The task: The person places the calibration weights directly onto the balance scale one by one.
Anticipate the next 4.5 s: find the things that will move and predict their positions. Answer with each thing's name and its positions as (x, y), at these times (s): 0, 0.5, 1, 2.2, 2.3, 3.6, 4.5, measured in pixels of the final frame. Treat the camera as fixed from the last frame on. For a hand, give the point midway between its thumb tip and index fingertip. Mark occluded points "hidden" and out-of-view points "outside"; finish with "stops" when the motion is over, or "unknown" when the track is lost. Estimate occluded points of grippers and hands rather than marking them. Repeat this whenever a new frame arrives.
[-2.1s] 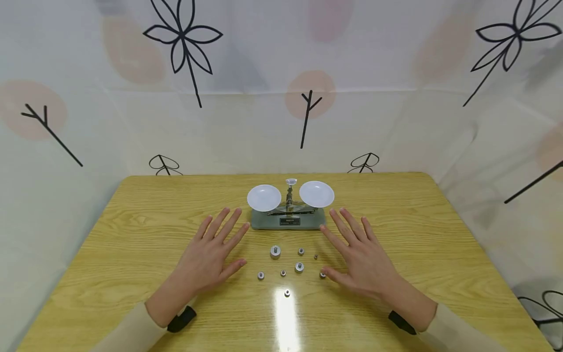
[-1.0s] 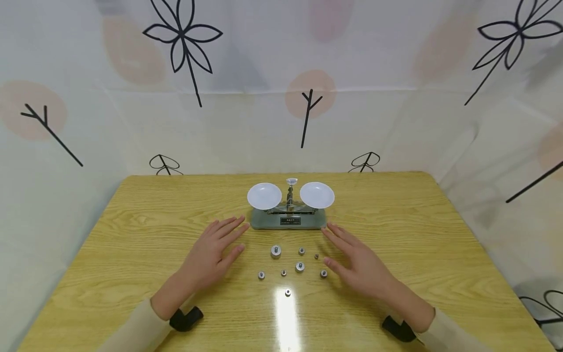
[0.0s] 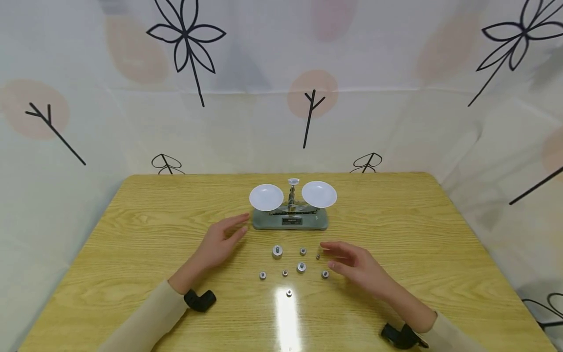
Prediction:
medium silver calibration weight: (325, 274) (325, 274) (325, 274) (326, 275) (325, 275) (333, 261) (340, 222)
left hand: (255, 223) (260, 215) (266, 212) stops
right hand: (332, 254) (332, 260) (333, 273) (331, 279) (331, 279) (339, 266) (347, 224)

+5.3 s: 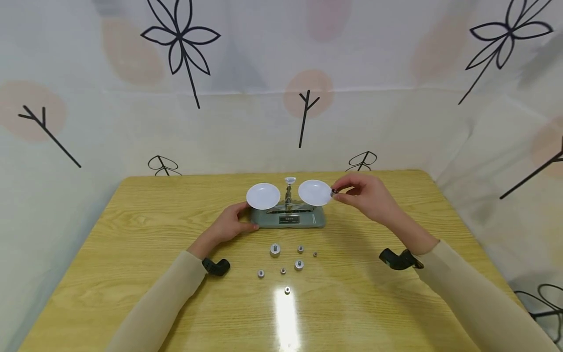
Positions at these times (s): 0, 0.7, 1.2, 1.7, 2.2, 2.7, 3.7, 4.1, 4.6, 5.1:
medium silver calibration weight: (333, 192) (323, 189) (316, 189) (315, 192) stops
right hand: (342, 194) (330, 192) (324, 192) (322, 194) (324, 194) (334, 187) (346, 208) (345, 217) (340, 228) (330, 241)

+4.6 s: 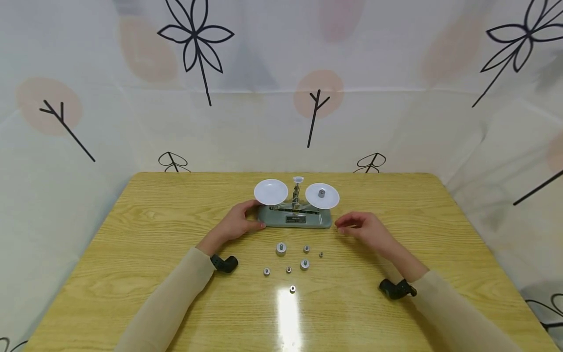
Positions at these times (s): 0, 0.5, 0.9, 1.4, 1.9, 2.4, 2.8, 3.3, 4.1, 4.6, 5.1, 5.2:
tiny silver calibration weight: (321, 254) (321, 254) (321, 254) (321, 254) (321, 254) (319, 255) (318, 257) (319, 253) (321, 246) (326, 242) (331, 236) (331, 235)
right hand: (346, 228) (336, 240) (330, 249) (328, 256) (328, 257) (328, 260) (327, 262) (329, 256) (331, 249) (336, 245) (341, 240) (342, 240)

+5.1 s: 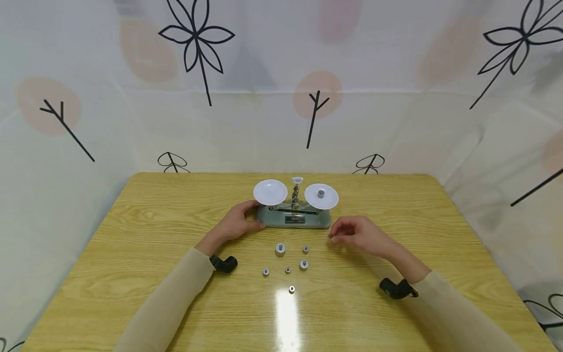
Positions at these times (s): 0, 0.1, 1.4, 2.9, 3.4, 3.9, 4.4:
tiny silver calibration weight: (330, 237) (331, 236) (348, 218) (352, 186) (342, 185) (331, 188) (327, 193)
right hand: (340, 240) (341, 240) (358, 221) (362, 190) (352, 188) (340, 192) (336, 196)

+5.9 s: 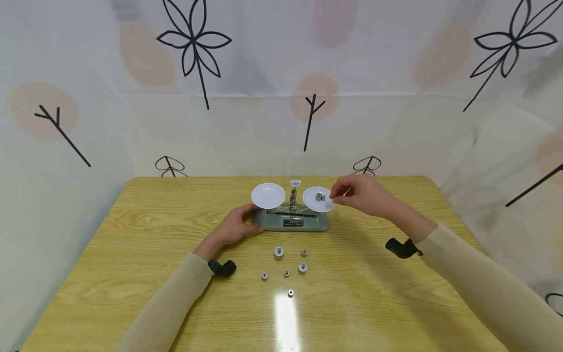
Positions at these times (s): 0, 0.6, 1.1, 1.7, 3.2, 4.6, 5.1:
large silver calibration weight: (303, 268) (303, 268) (303, 268) (303, 268) (303, 270) (313, 256) (318, 242)
right hand: (341, 201) (341, 217) (330, 235) (316, 257) (309, 274) (320, 259) (324, 247)

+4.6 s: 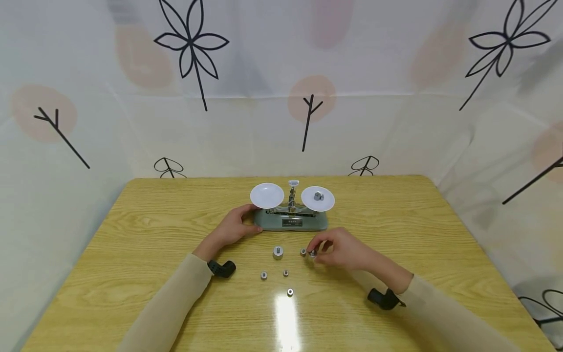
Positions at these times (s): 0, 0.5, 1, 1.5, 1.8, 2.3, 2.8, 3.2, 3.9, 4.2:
large silver calibration weight: (312, 255) (317, 241) (323, 232) (326, 219) (326, 210) (326, 201) (322, 200) stops
right hand: (319, 258) (323, 246) (328, 236) (332, 223) (333, 214) (333, 203) (331, 203) (328, 204) (330, 199) (333, 196)

